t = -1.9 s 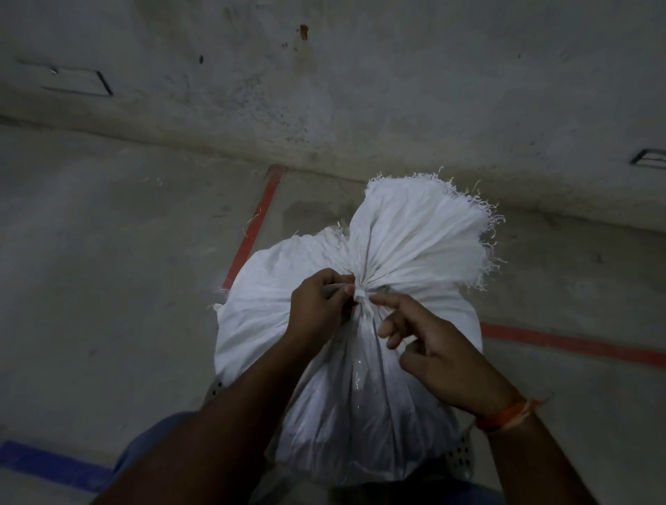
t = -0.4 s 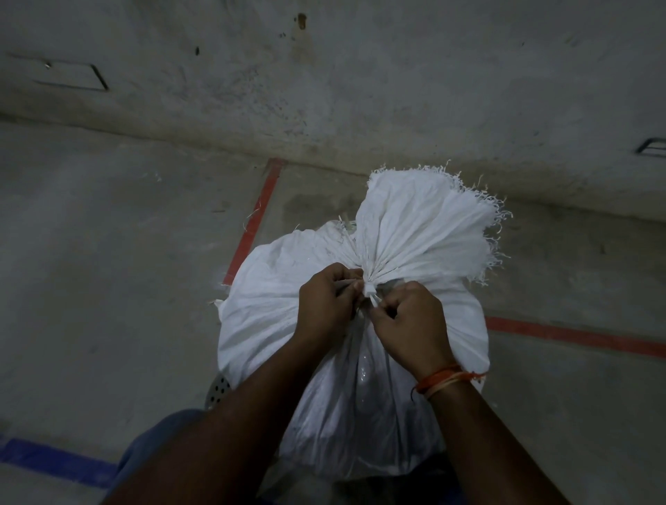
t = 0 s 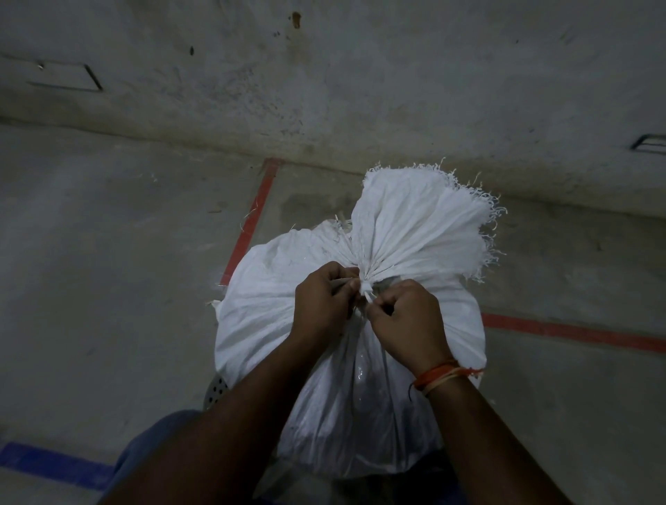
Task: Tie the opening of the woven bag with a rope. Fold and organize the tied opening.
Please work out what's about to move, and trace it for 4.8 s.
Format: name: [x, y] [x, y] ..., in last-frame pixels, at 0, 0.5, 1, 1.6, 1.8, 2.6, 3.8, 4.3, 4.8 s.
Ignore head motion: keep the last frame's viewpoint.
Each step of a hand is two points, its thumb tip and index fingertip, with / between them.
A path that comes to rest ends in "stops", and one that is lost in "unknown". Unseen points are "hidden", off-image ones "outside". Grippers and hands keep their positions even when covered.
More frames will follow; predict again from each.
white woven sack: [354, 326] [353, 325] [354, 327] [353, 326] [355, 327] [370, 310] [382, 293] [375, 300] [376, 305]
white tie rope: [364, 287] [364, 285] [364, 284] [363, 282] [365, 284] [374, 300] stops
left hand: [355, 281]/[355, 289] [355, 279]/[356, 286] [357, 280]/[356, 287] [356, 276]/[352, 285] [357, 281]/[359, 285] [422, 198]/[388, 199] [469, 5]/[461, 80] [394, 90]/[396, 109] [421, 118]/[421, 139]
right hand: [371, 304]/[376, 322] [366, 300]/[375, 302] [361, 291]/[379, 293] [361, 290]/[361, 276] [359, 291]/[369, 286] [433, 204]/[446, 220] [460, 53]/[463, 46] unknown

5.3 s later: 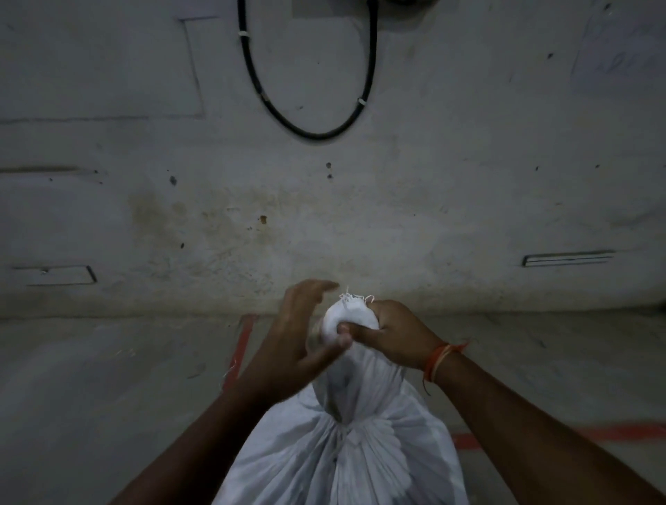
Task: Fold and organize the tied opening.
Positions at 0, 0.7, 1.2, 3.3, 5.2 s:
white woven sack: [348, 432] [352, 436] [350, 446] [341, 471] [340, 414]
white tie rope: [343, 424] [343, 424] [343, 424] [343, 424] [349, 403]
left hand: [352, 334]/[337, 284] [341, 308]/[342, 316] [340, 317]/[348, 341] [346, 413]/[334, 377] [311, 409]/[313, 407]
right hand: [337, 324]/[344, 326] [367, 312]/[380, 281] [358, 329]/[351, 327] [357, 389]/[350, 393] [358, 404]/[362, 395]

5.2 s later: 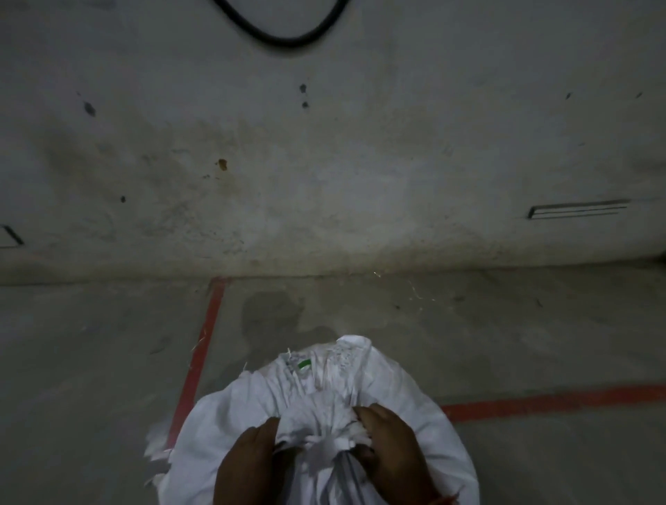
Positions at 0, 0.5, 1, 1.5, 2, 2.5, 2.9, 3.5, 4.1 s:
white woven sack: [321, 437] [316, 271] hidden hidden hidden hidden outside outside outside
white tie rope: [333, 443] [355, 137] hidden hidden hidden hidden hidden outside outside
left hand: [282, 432]/[287, 419] [289, 226]/[291, 243] unknown
right hand: [345, 433]/[350, 410] [377, 220]/[374, 220] unknown

